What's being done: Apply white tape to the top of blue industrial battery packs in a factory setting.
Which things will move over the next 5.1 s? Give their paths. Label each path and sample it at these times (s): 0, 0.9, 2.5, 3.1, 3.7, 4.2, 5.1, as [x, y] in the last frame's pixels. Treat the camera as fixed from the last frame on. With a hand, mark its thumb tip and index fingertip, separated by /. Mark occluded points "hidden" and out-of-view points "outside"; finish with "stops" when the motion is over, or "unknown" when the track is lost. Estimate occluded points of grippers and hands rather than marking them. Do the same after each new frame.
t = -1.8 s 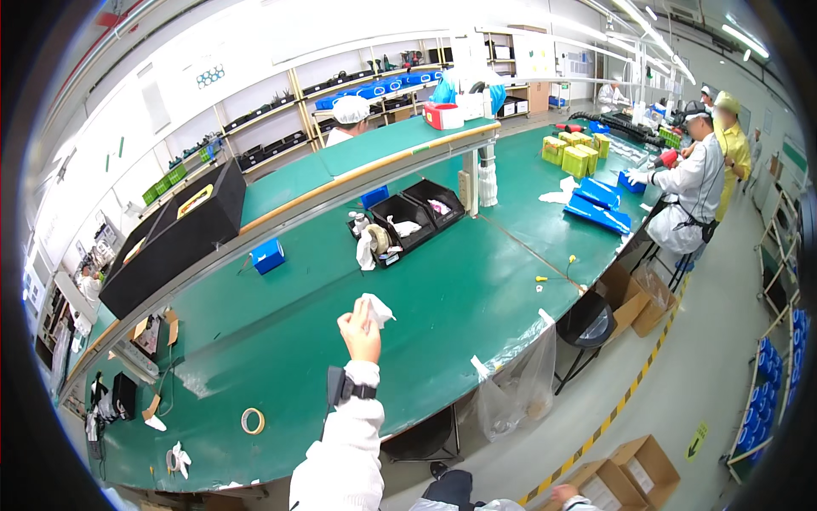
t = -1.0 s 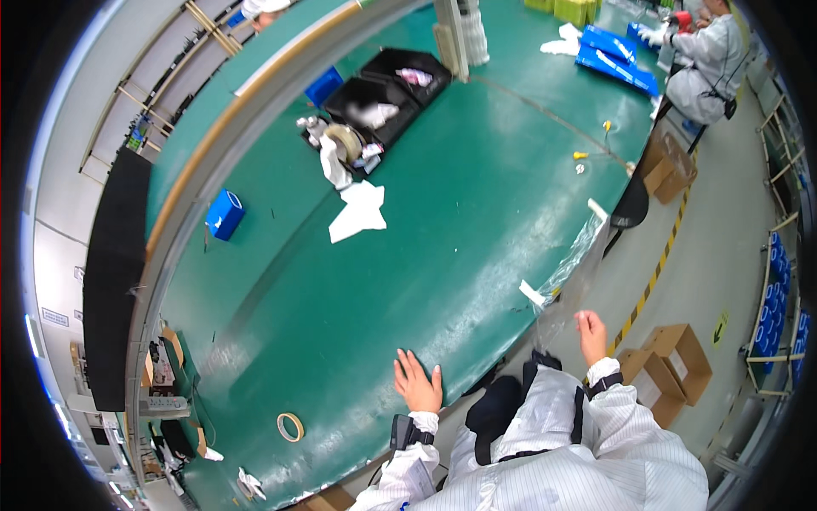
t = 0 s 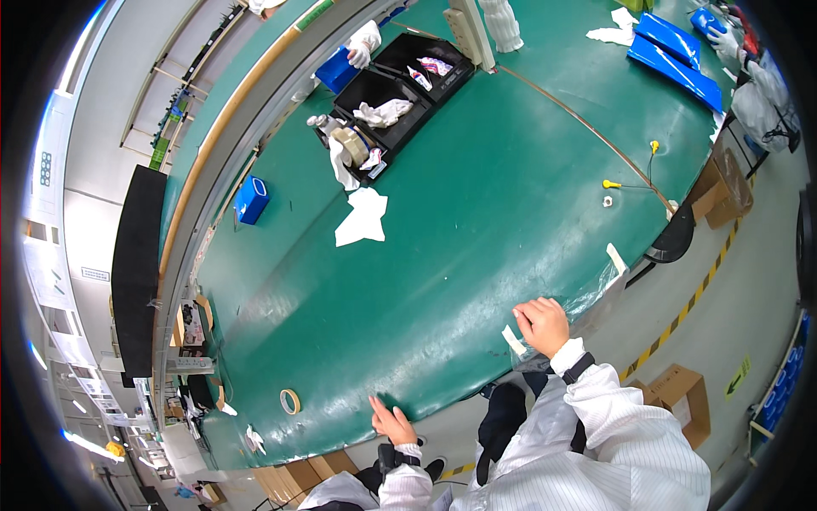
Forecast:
roll of cream masking tape: [290, 401] [290, 401] [290, 401] [290, 401] [290, 401] [305, 379] outside
left hand: [398, 409]/[376, 399] [498, 481]/[492, 477] [484, 480]/[481, 477] [468, 499]/[467, 490] [426, 499]/[428, 493] outside outside
right hand: [520, 313]/[521, 314] [485, 347]/[484, 340] [473, 423]/[482, 422] outside/[439, 510] [320, 407]/[321, 406] [327, 372]/[319, 365] outside

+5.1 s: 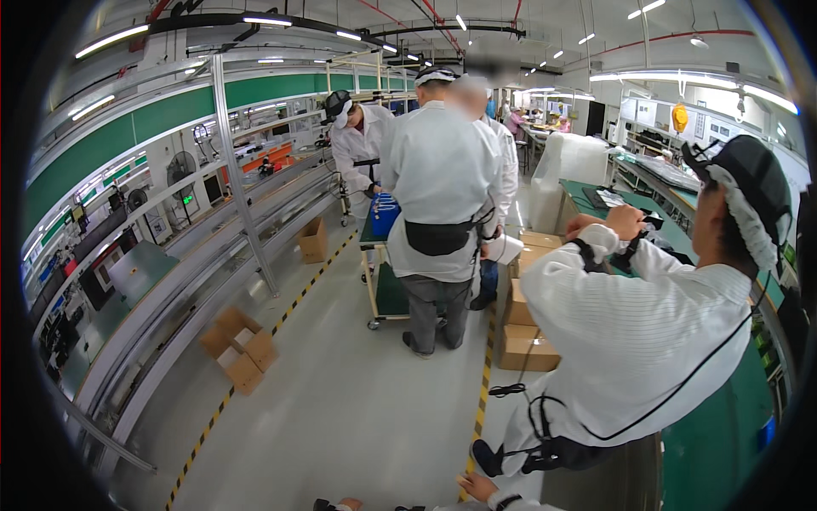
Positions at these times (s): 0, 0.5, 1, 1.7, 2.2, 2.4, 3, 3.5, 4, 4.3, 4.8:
roll of cream masking tape: [497, 436] [328, 362] [296, 291] [296, 242] [316, 233] [318, 231] [338, 211] [354, 205] [348, 206] [347, 214] [248, 207]
left hand: [387, 472]/[385, 472] [350, 411]/[360, 409] [344, 330]/[363, 334] [327, 286]/[337, 286] [290, 264]/[294, 264] [290, 252]/[293, 254] [339, 230]/[342, 235] [377, 219]/[381, 209] [384, 213]/[388, 200] [387, 212]/[389, 196] [395, 235]/[400, 225]
right hand: [462, 481]/[468, 483] [343, 356]/[338, 360] [316, 299]/[311, 301] [308, 255]/[307, 260] [324, 247]/[324, 251] [324, 246]/[324, 250] [338, 225]/[337, 230] [356, 225]/[354, 229] [348, 226]/[347, 229] [349, 232]/[349, 235] [237, 223]/[236, 226]

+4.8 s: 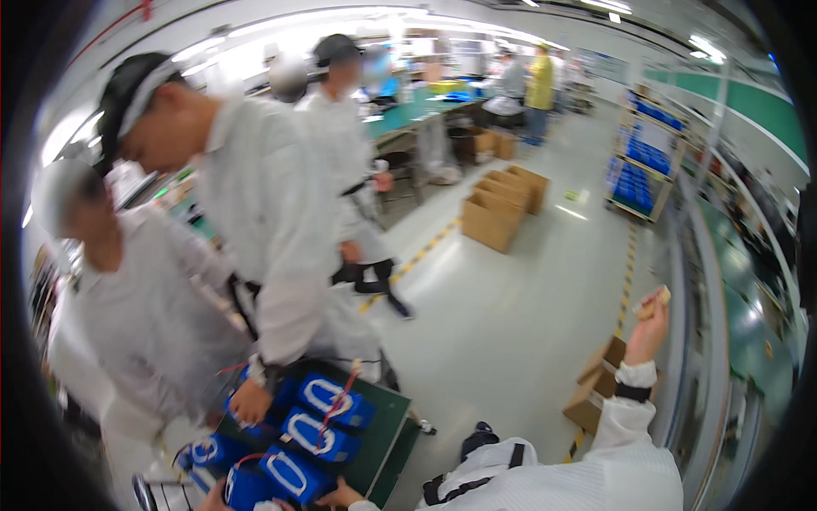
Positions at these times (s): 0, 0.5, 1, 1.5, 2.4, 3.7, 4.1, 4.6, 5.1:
roll of cream masking tape: [655, 301] [525, 321] [567, 308] [459, 437] [466, 444] [476, 435] [465, 441] stops
left hand: [329, 471]/[305, 488] [375, 490]/[342, 504] [402, 489]/[391, 486] [332, 444]/[320, 437] [355, 449]/[336, 440] [359, 451]/[337, 440] [367, 462]/[353, 450] [355, 478]/[348, 458] [354, 481]/[345, 458]
right hand: [655, 297]/[651, 289] [537, 306]/[528, 303] [571, 298]/[565, 294] [459, 418]/[456, 420] [464, 430]/[459, 434] [475, 419]/[470, 422] [465, 426]/[459, 429] stops

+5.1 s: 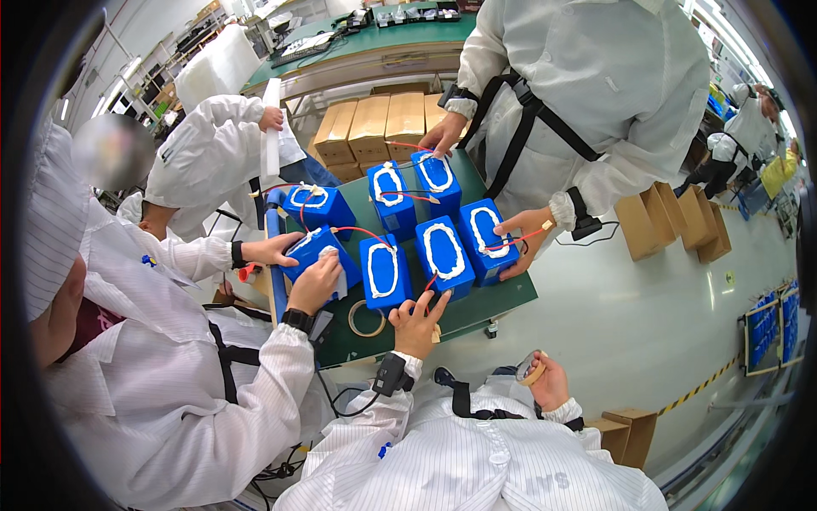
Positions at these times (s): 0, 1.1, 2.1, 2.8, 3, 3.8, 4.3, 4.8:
roll of cream masking tape: [531, 368] [528, 374] [547, 380] [610, 402] [605, 403] [585, 407] [584, 417] [582, 415]
left hand: [427, 320]/[446, 294] [450, 294]/[450, 280] [441, 395]/[438, 388] [471, 418]/[467, 414] [461, 433]/[456, 430] [461, 422]/[457, 417] [544, 404]/[541, 394] [583, 420]/[582, 396]
right hand: [543, 356]/[537, 354] [540, 361]/[535, 360] [555, 366]/[550, 365] [619, 390]/[618, 391] [610, 377]/[609, 379] [593, 393]/[589, 394] [585, 418]/[573, 412] [583, 422]/[572, 416]

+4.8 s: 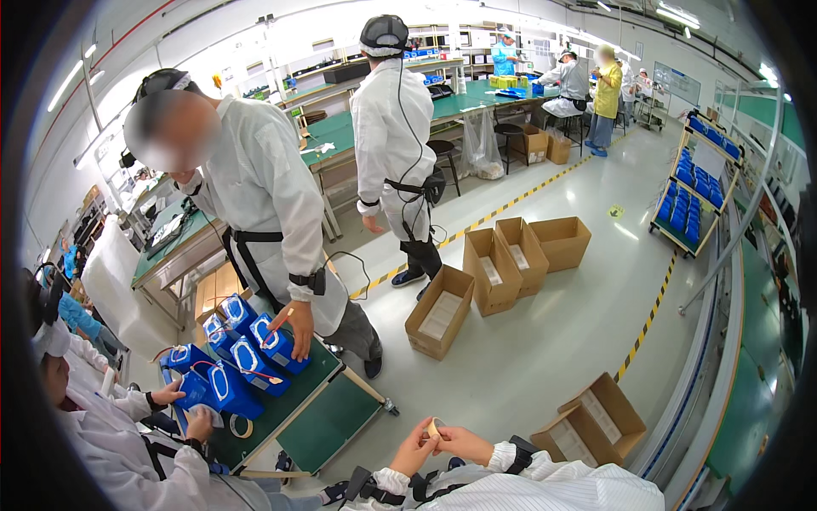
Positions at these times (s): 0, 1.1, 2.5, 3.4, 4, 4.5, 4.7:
roll of cream masking tape: [433, 433] [412, 444] [393, 448] [360, 423] [369, 438] [399, 450] [390, 453]
left hand: [436, 437]/[428, 419] [417, 449]/[407, 434] [400, 452]/[397, 446] [373, 448]/[350, 431] [383, 466]/[368, 449] [407, 466]/[404, 455] [401, 464]/[398, 455]
right hand: [430, 439]/[423, 439] [412, 454]/[406, 454] [401, 462]/[392, 459] [379, 446]/[370, 437] [396, 431]/[385, 409] [397, 440]/[382, 435] [393, 446]/[373, 440]

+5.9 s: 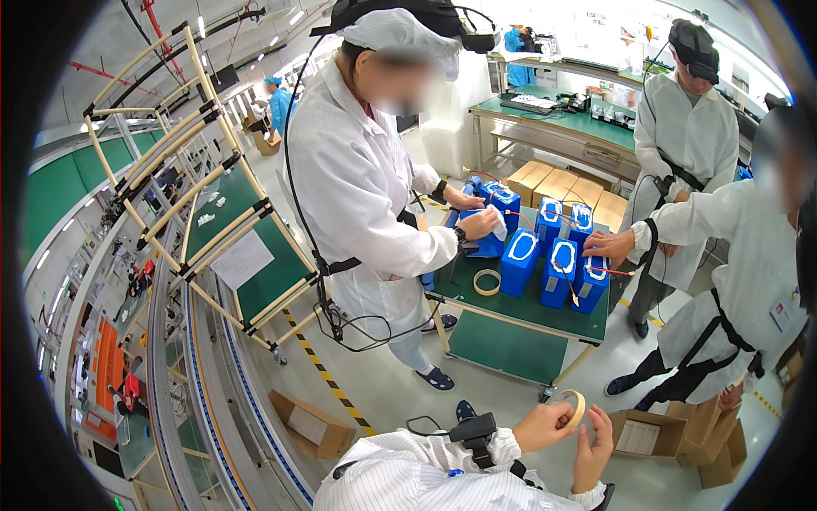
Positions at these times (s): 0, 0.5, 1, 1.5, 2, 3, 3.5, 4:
roll of cream masking tape: [568, 410] [565, 412] [562, 410] [564, 410] [573, 410] [568, 413] [564, 422] [560, 427]
right hand: [582, 429]/[585, 417] [578, 430]/[582, 424] [577, 428]/[580, 427] [581, 427]/[581, 429] [587, 420]/[593, 406] [580, 429]/[586, 427] [575, 434]/[580, 432] [571, 436]/[580, 433]

